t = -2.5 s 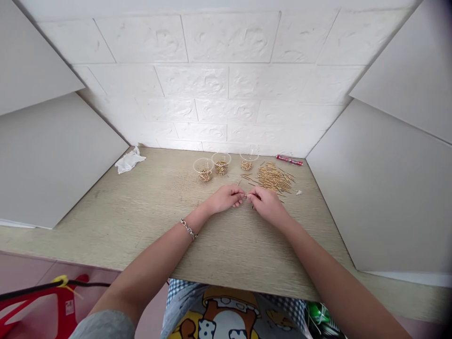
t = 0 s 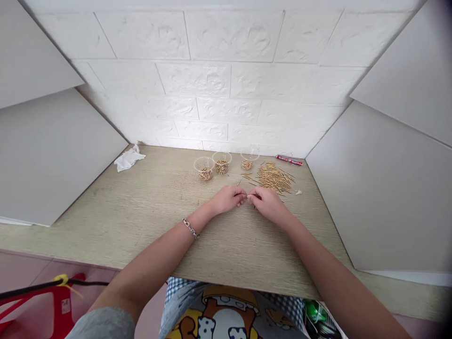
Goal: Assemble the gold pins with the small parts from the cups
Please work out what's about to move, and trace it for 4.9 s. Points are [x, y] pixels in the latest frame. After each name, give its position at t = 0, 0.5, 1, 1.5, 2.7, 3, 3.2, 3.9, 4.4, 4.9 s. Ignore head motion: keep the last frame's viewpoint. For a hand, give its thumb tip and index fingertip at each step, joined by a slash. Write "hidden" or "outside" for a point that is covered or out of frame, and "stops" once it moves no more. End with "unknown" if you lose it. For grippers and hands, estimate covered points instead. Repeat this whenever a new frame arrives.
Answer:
right hand: [250, 197]/[249, 202] [248, 193]/[247, 197] [250, 192]/[247, 196] [249, 192]/[245, 191] [250, 195]/[245, 198] [249, 196]/[245, 199] [249, 196]/[246, 200] stops

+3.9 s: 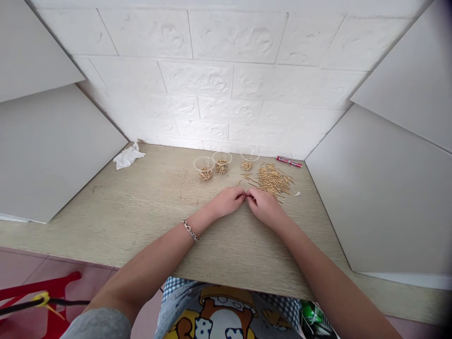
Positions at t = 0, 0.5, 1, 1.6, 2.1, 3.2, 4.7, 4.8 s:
left hand: [244, 197]/[246, 203] [244, 197]/[246, 202] [244, 198]/[246, 203] [243, 195]/[246, 201] [244, 192]/[249, 189] [244, 193]/[249, 195] [245, 193]/[244, 201] [245, 193]/[244, 201]

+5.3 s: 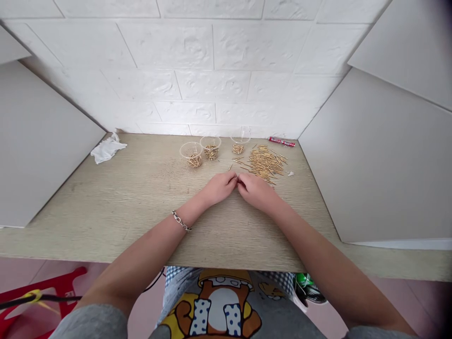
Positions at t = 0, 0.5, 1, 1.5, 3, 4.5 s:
gold pin: [237, 178] [235, 177] [229, 173] stops
left hand: [237, 179]/[236, 187] [236, 177]/[235, 187] [231, 171]/[231, 175] [228, 166]/[227, 169] [228, 163]/[227, 171] [229, 166]/[229, 172]
right hand: [239, 183]/[239, 187] [238, 182]/[238, 187] [243, 176]/[238, 177] [235, 184]/[234, 186] [231, 187]/[230, 190] [236, 181]/[232, 181]

